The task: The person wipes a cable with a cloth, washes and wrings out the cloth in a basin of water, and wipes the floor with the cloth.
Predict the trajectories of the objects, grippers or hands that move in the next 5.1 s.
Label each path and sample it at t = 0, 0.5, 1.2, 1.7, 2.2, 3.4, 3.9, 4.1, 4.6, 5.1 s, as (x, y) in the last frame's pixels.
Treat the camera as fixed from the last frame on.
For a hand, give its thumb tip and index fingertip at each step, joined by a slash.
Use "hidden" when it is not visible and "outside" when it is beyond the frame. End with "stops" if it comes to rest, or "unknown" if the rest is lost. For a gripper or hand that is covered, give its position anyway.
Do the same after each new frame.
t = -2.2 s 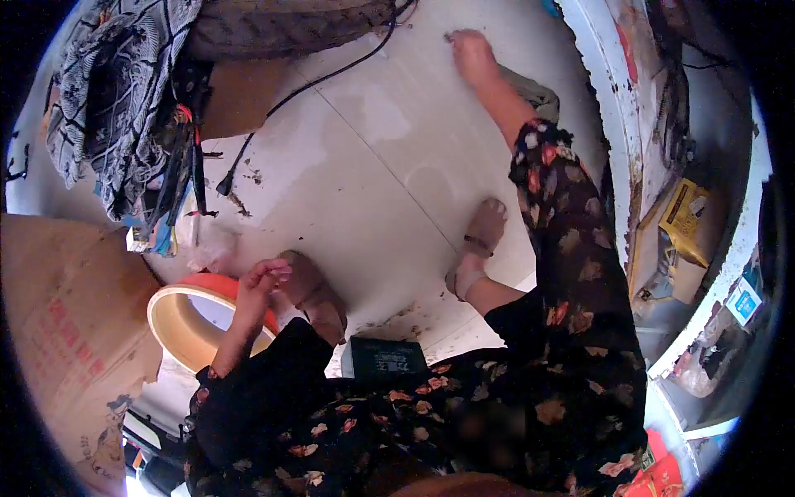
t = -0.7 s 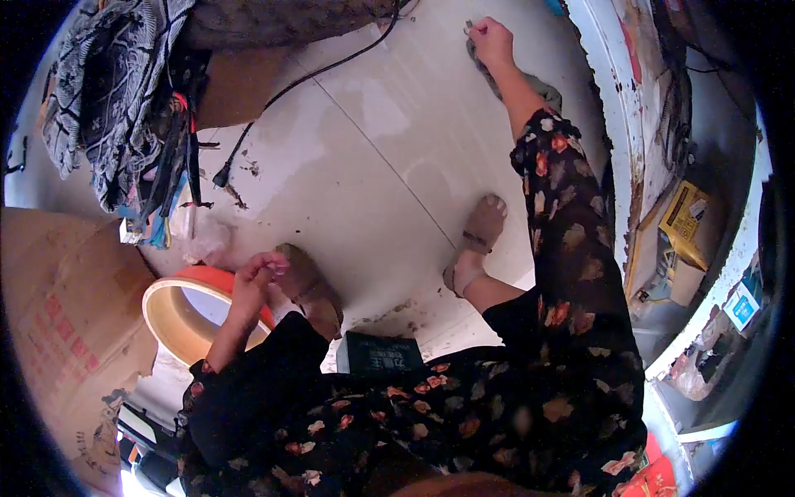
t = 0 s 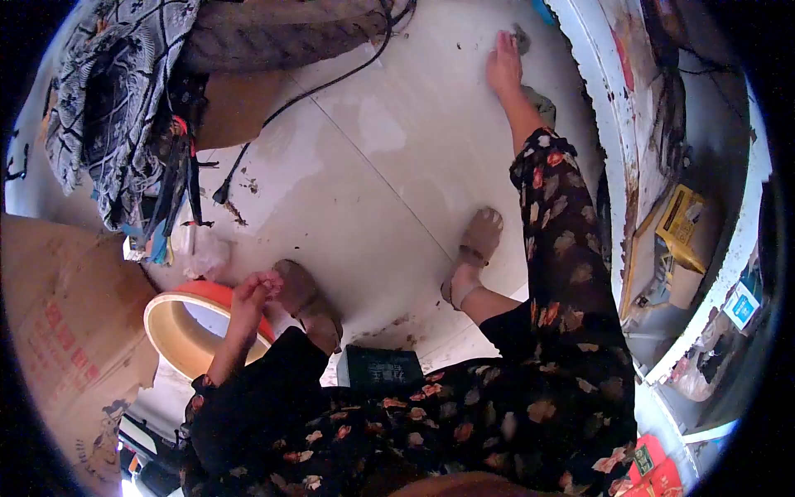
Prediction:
green striped cloth: (534, 101) (530, 118) (536, 114) (552, 142) (550, 145) (528, 135) (529, 129) (528, 130) (520, 131) (497, 121)
right hand: (490, 52)/(494, 31) (477, 104)/(466, 81) (500, 81)/(500, 65) (522, 104)/(526, 90) (518, 105)/(519, 93) (526, 97)/(526, 89) (489, 94)/(485, 80) (485, 89)/(483, 76) (472, 102)/(471, 89) (482, 74)/(504, 59)

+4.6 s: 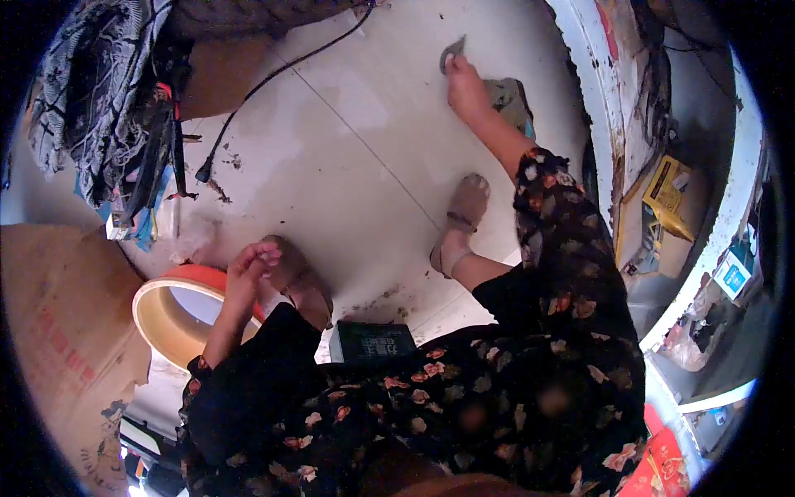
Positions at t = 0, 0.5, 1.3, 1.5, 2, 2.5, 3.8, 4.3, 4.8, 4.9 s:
green striped cloth: (504, 97) (481, 89) (481, 88) (482, 88) (481, 89) (501, 104) (477, 55) stops
right hand: (456, 70)/(454, 57) (466, 43)/(487, 29) (463, 50)/(486, 29) (463, 49)/(486, 28) (467, 49)/(486, 28) (448, 82)/(451, 59) (478, 12)/outside (463, 7)/(487, 2) stops

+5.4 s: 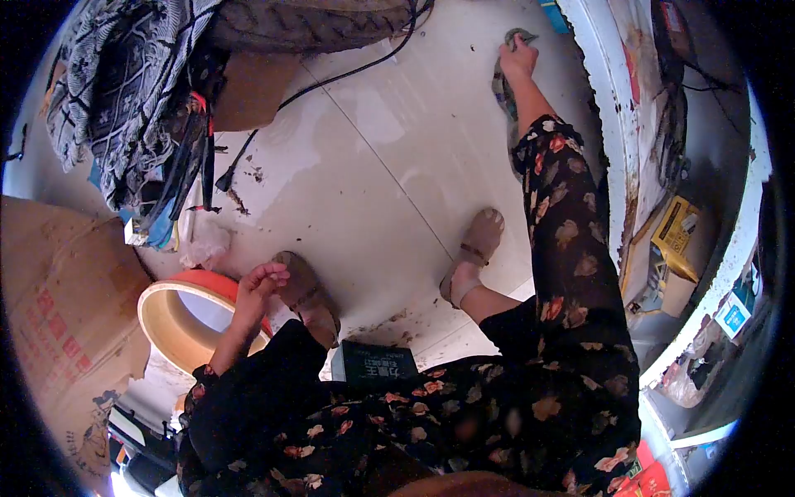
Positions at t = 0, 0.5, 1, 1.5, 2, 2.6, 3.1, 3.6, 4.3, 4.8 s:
green striped cloth: (503, 89) (485, 140) (504, 123) (388, 158) (548, 120) (397, 172) (395, 218) stops
right hand: (499, 45)/(515, 34) (423, 151)/(414, 132) (512, 101)/(535, 96) (410, 142)/(405, 137) (556, 99)/(574, 105) (411, 175)/(402, 148) (556, 107)/(558, 94) (560, 107)/(561, 95) (557, 109)/(560, 97) (517, 118)/(518, 101)

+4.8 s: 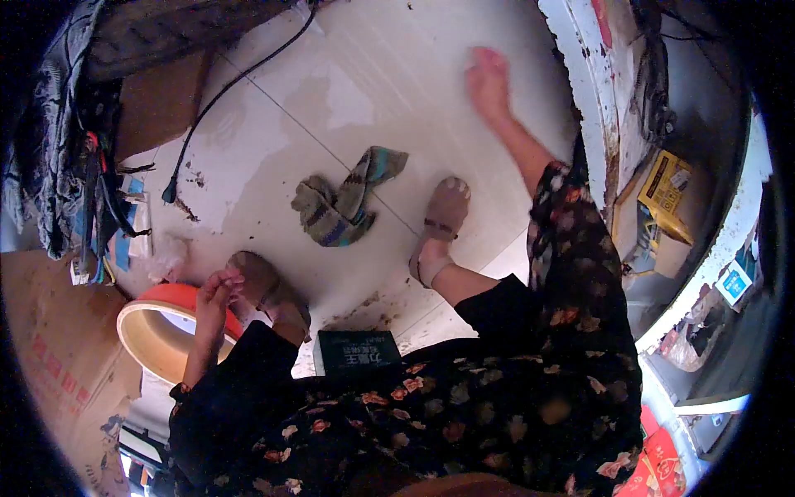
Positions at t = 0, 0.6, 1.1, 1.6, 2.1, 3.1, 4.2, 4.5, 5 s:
green striped cloth: (344, 201) (417, 104) (513, 49) (494, 56) (502, 69) (483, 79) (377, 159) (366, 158) (366, 158)
right hand: (470, 76)/(470, 57) (440, 132)/(433, 106) (491, 47)/(512, 38) (480, 46)/(494, 39) (492, 51)/(502, 53) (475, 58)/(488, 56) (376, 137)/(380, 125) (487, 46)/(491, 51) (492, 48)/(498, 58)

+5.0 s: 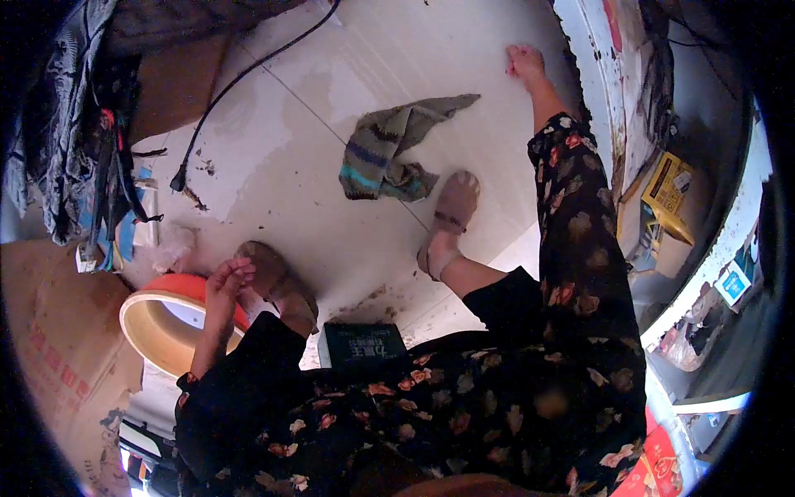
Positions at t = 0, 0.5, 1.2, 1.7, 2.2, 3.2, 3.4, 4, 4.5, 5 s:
green striped cloth: (388, 147) (388, 147) (388, 147) (388, 147) (521, 99) (343, 191) (413, 122) (431, 109) (453, 75) (451, 75)
right hand: (503, 47)/(509, 57) (503, 47)/(509, 56) (505, 45)/(508, 56) (385, 148)/(384, 105) (540, 103)/(559, 91) (354, 169)/(321, 161) (432, 112)/(409, 79) (430, 73)/(437, 47) (455, 47)/(468, 32) (455, 44)/(473, 33)

